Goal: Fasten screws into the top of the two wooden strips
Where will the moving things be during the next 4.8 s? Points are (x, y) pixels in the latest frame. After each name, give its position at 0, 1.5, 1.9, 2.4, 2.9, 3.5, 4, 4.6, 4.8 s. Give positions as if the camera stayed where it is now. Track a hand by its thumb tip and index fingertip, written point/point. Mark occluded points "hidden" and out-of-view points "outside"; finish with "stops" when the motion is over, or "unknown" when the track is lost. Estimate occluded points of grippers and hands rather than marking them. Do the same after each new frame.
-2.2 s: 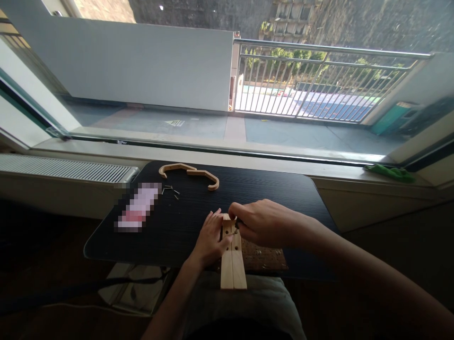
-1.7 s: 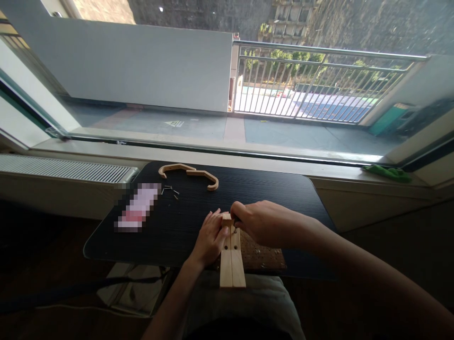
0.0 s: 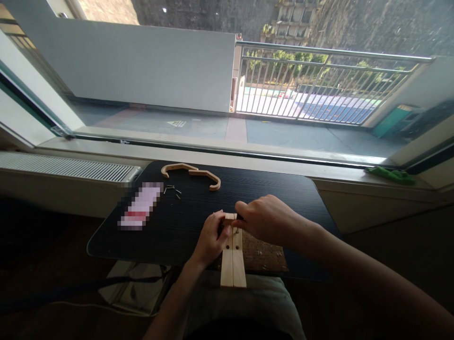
right hand: (234, 221)/(245, 219) (241, 224)/(238, 223) (248, 227)/(240, 228) (240, 223)/(243, 224) (242, 220)/(246, 220) (240, 220)/(249, 216) (236, 219)/(251, 219) (244, 227)/(243, 224) (246, 224)/(243, 222)

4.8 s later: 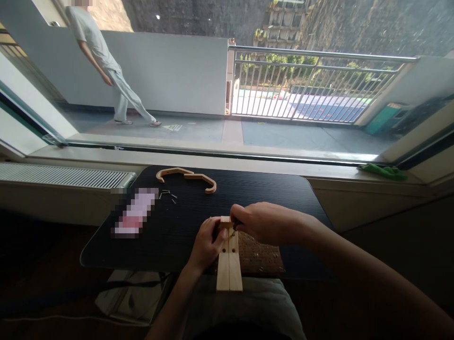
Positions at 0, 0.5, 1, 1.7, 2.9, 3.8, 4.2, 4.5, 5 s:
right hand: (240, 226)/(238, 224) (234, 226)/(238, 221) (230, 225)/(240, 219) (222, 221)/(240, 225) (235, 225)/(238, 226) (227, 226)/(246, 225) (226, 226)/(246, 226) (221, 217)/(244, 225) (232, 219)/(235, 220)

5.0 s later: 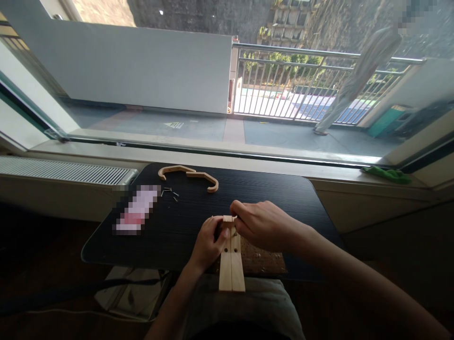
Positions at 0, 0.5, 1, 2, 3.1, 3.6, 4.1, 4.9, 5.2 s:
right hand: (235, 219)/(238, 220) (235, 224)/(238, 227) (234, 222)/(241, 222) (228, 220)/(249, 224) (232, 230)/(237, 227) (228, 227)/(235, 227) (222, 221)/(235, 226) (214, 225)/(234, 237) (225, 211)/(236, 232)

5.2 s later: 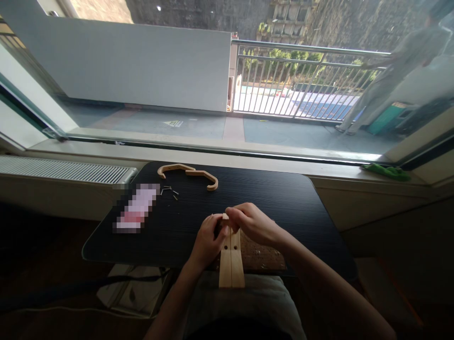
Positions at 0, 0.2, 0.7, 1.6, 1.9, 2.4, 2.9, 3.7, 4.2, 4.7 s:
right hand: (225, 209)/(236, 229) (230, 213)/(236, 231) (224, 209)/(234, 228) (230, 225)/(224, 232) (230, 223)/(225, 225) (227, 225)/(227, 220) (227, 221)/(241, 225) (227, 208)/(243, 221) (223, 214)/(227, 221) (236, 220)/(230, 227)

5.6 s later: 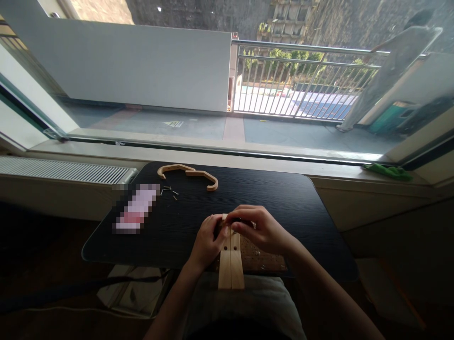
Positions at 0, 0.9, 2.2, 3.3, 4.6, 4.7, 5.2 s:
right hand: (229, 226)/(224, 226) (229, 217)/(246, 224) (235, 221)/(236, 221) (236, 225)/(247, 221) (229, 217)/(236, 218) (228, 219)/(229, 217) (237, 221)/(236, 218)

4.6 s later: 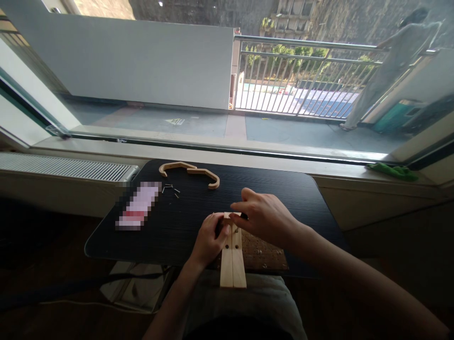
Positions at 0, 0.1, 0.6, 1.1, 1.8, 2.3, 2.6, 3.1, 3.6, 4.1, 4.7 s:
right hand: (231, 216)/(238, 217) (230, 217)/(231, 216) (239, 220)/(238, 217) (240, 220)/(237, 220) (234, 221)/(247, 217) (230, 224)/(253, 224) (230, 216)/(247, 223) (231, 223)/(237, 221) (243, 222)/(243, 221) (240, 221)/(245, 219) (237, 220)/(250, 218)

